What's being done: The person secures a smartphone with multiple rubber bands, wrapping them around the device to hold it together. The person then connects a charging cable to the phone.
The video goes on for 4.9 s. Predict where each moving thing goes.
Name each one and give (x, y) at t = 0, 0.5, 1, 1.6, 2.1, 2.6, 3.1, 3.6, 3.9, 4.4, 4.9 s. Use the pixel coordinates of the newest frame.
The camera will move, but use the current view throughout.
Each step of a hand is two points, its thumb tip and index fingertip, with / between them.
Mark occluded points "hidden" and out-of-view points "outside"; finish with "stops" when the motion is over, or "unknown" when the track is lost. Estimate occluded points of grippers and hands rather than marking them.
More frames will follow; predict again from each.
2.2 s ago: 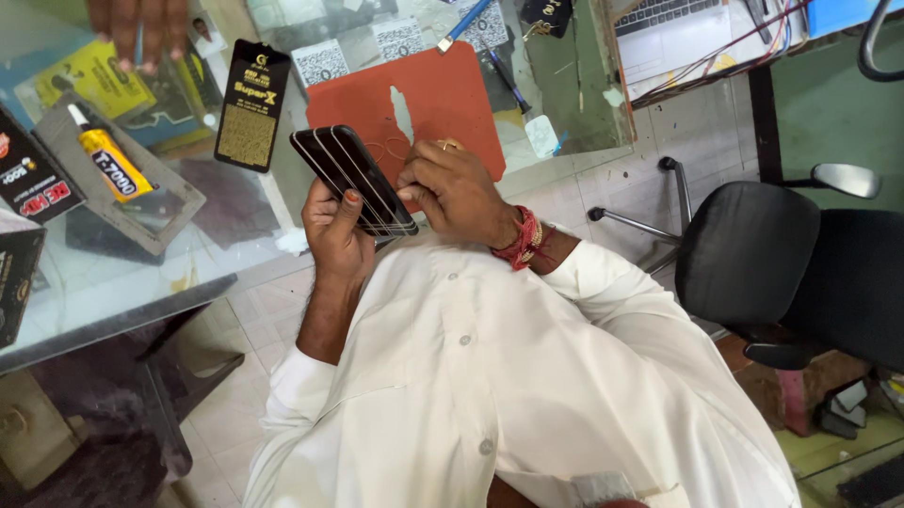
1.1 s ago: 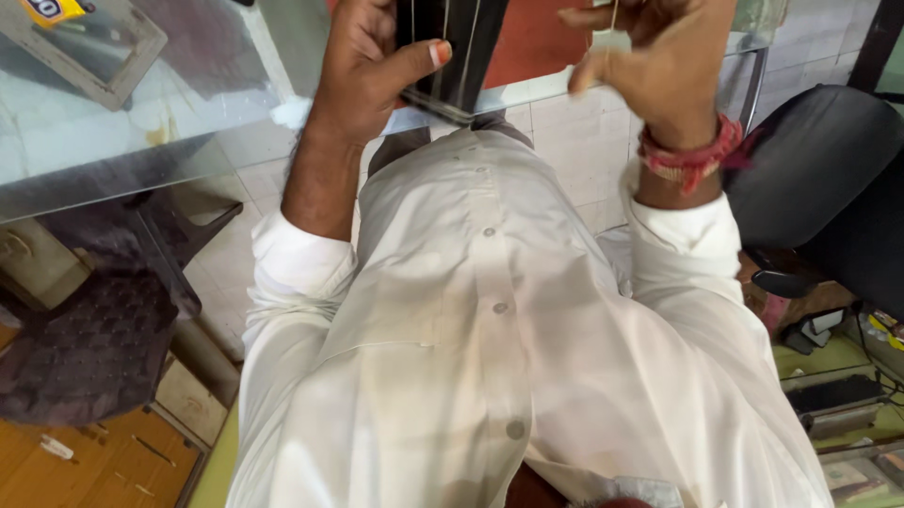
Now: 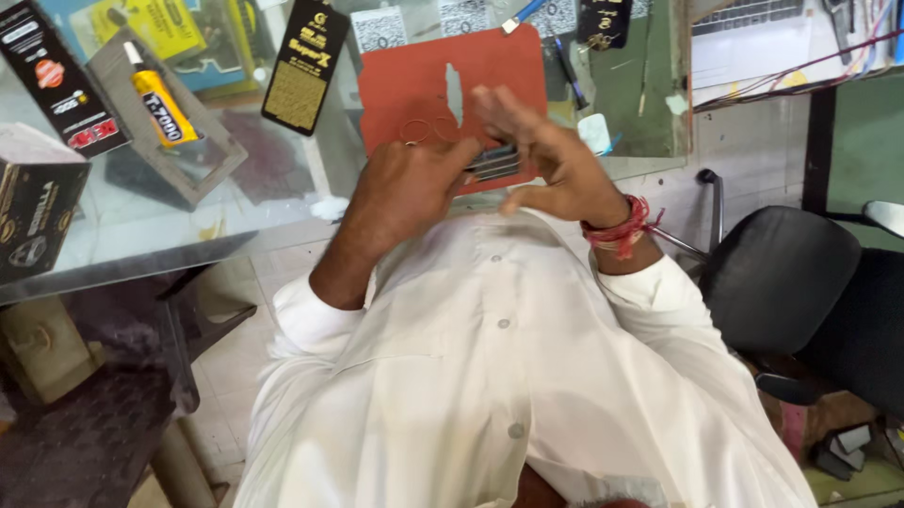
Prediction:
black smartphone: (487, 162) (453, 138) (498, 158) (452, 161) (433, 134) (467, 137) (451, 136) (460, 135) (464, 142) (475, 176) (475, 189)
tan rubber band: (499, 138) (521, 109) hidden hidden hidden hidden hidden hidden hidden hidden hidden
left hand: (464, 181)/(466, 157) (447, 118)/(452, 96) (481, 176)/(486, 140) (421, 155)/(402, 120) (437, 124)/(425, 105) (460, 143)/(449, 129) (447, 143)/(436, 128) (399, 125)/(371, 87) (456, 142)/(453, 126) (468, 177)/(474, 147) (471, 185)/(481, 162)
right hand: (505, 208)/(509, 94) (704, 146)/(653, 155) (513, 189)/(508, 108) (494, 168)/(501, 161) (456, 170)/(469, 134) (473, 146)/(476, 111) (461, 166)/(471, 117) (491, 139)/(502, 127) (468, 158)/(479, 123) (490, 141)/(482, 142) (493, 156)/(488, 153)

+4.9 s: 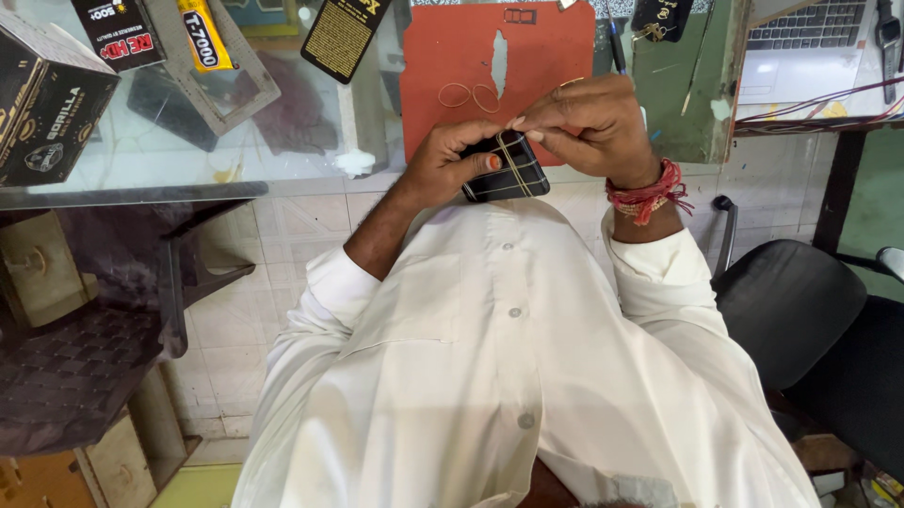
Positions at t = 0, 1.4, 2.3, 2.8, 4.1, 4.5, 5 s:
black smartphone: (504, 165) (477, 127) (487, 125) (486, 126) (489, 174) stops
left hand: (501, 160)/(514, 138) (464, 130)/(463, 109) (480, 127)/(479, 101) (478, 122)/(476, 97) (485, 168)/(502, 145) (483, 166)/(501, 138) (495, 163)/(505, 149)
right hand: (531, 129)/(527, 125) (521, 53)/(521, 57) (514, 100)/(498, 94) (505, 96)/(505, 90) (507, 146)/(503, 137) (510, 143)/(510, 140) (518, 141)/(517, 136)

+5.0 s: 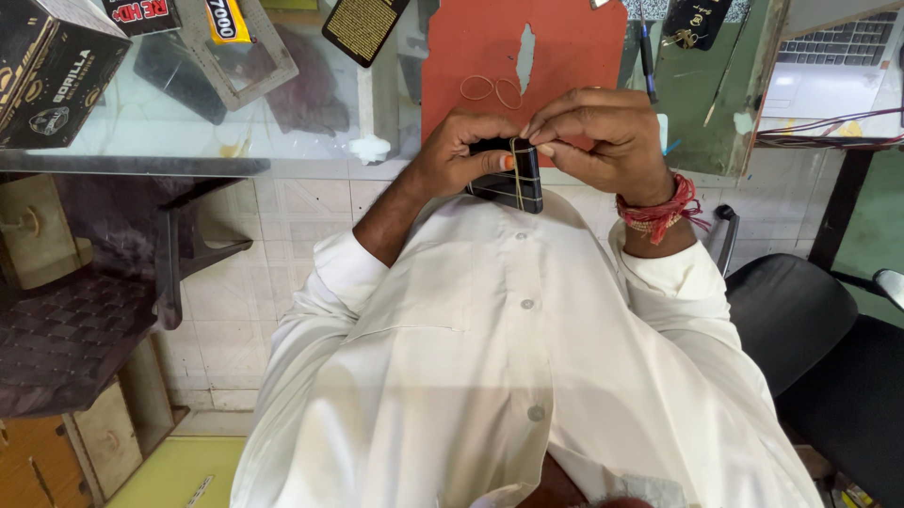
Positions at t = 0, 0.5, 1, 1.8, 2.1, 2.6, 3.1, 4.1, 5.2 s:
black smartphone: (507, 172) (512, 162) (515, 156) (515, 151) (517, 126) (500, 92) (419, 101) (499, 78) (522, 86)
tan rubber band: (507, 93) (507, 93) (507, 93) (507, 93) (507, 93) (508, 93) (509, 93) (575, 85) (514, 88)
left hand: (514, 164)/(524, 150) (518, 149)/(529, 135) (521, 144)/(531, 127) (522, 137)/(523, 126) (523, 116)/(520, 94) (448, 90)/(443, 42) (402, 114)/(407, 102) (482, 93)/(507, 69) (501, 95)/(501, 62)
right hand: (541, 145)/(540, 139) (546, 133)/(549, 133) (547, 133)/(552, 124) (552, 130)/(550, 126) (552, 120)/(558, 80) (560, 89)/(563, 71) (523, 106)/(520, 104) (645, 80)/(661, 44) (585, 151)/(574, 120)

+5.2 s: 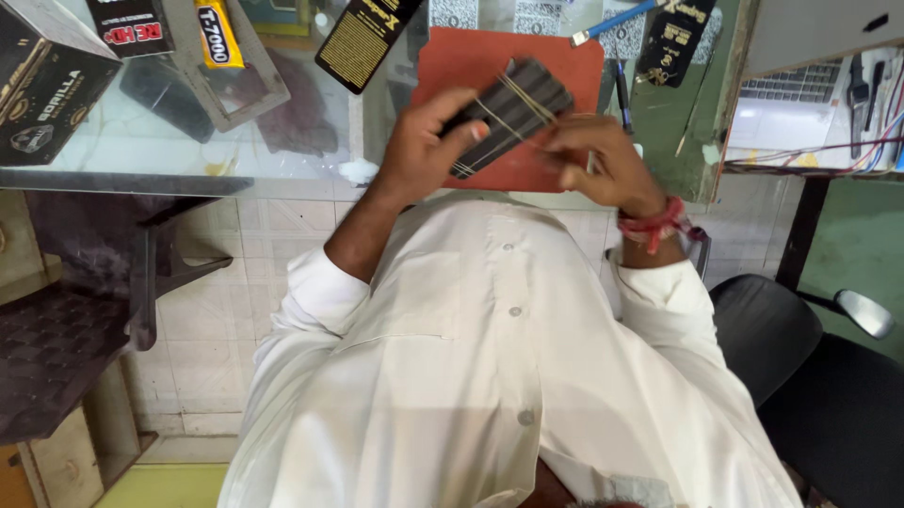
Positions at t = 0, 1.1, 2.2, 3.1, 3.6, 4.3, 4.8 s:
black smartphone: (506, 117) (443, 82) (465, 67) (496, 126) (500, 117) (486, 107) (470, 110)
tan rubber band: (497, 119) (566, 93) (558, 85) (494, 126) (502, 110) hidden hidden
left hand: (485, 126)/(486, 94) (426, 87)/(439, 59) (446, 73)/(465, 66) (481, 122)/(490, 114) (482, 108)/(504, 108) (467, 99)/(495, 95) (451, 108)/(406, 41)
right hand: (565, 179)/(554, 149) (721, 125)/(697, 60) (701, 102)/(718, 94) (550, 128)/(528, 101) (523, 128)/(532, 117) (496, 166)/(523, 139) (504, 154)/(511, 140)

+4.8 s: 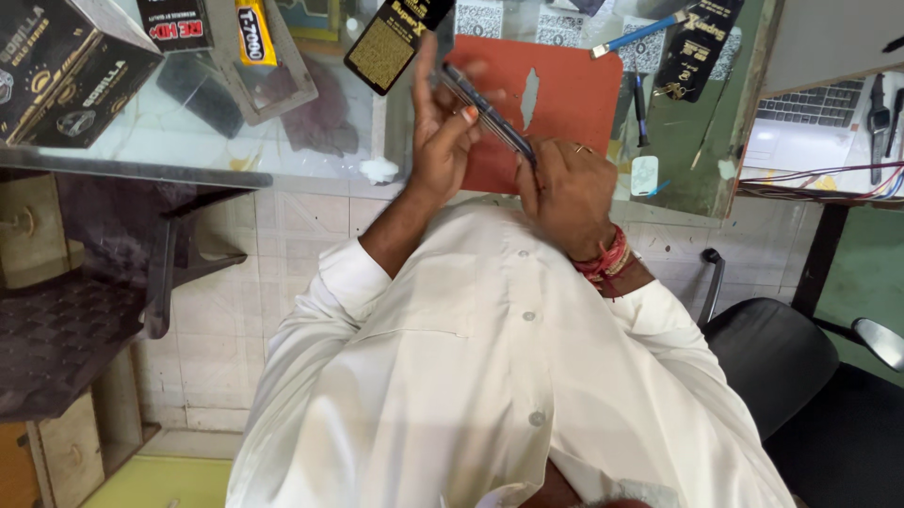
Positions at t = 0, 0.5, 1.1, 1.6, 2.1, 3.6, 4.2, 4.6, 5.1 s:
black smartphone: (490, 116) (491, 122) (494, 122) (461, 113) (478, 126) (493, 95) (534, 148) (477, 60) (543, 154)
left hand: (472, 113)/(432, 47) (479, 122)/(481, 91) (483, 123)/(484, 99) (440, 128)/(436, 118) (454, 132)/(467, 120) (466, 98)/(486, 68) (513, 168)/(521, 151) (457, 57)/(472, 40) (510, 159)/(516, 148)
right hand: (521, 158)/(529, 146) (526, 149)/(529, 134) (529, 145)/(530, 132) (519, 116)/(522, 100) (507, 135)/(512, 129) (674, 155)/(630, 139) (545, 166)/(542, 73) (721, 170)/(662, 172) (540, 196)/(565, 82)

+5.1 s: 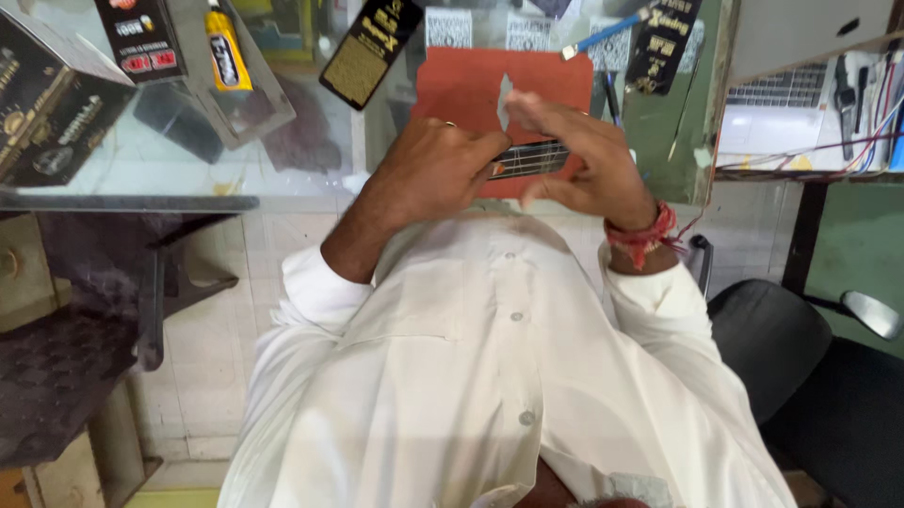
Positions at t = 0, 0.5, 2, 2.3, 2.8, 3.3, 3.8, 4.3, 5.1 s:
black smartphone: (523, 158) (504, 141) (529, 141) (514, 140) (503, 146) (512, 152) (541, 152) (555, 168) (612, 191)
left hand: (491, 165)/(496, 155) (484, 139)/(503, 119) (492, 140)/(489, 127) (485, 139)/(480, 122) (496, 140)/(492, 124) (511, 150)/(506, 132) (504, 163)/(524, 111) (516, 188)/(540, 128) (568, 182)/(606, 151)
right hand: (522, 200)/(536, 88) (593, 135)/(573, 132) (564, 156)/(580, 147) (520, 176)/(561, 134) (514, 167)/(533, 131) (521, 171)/(549, 141) (520, 195)/(568, 134) (538, 210)/(584, 148) (581, 227)/(646, 181)

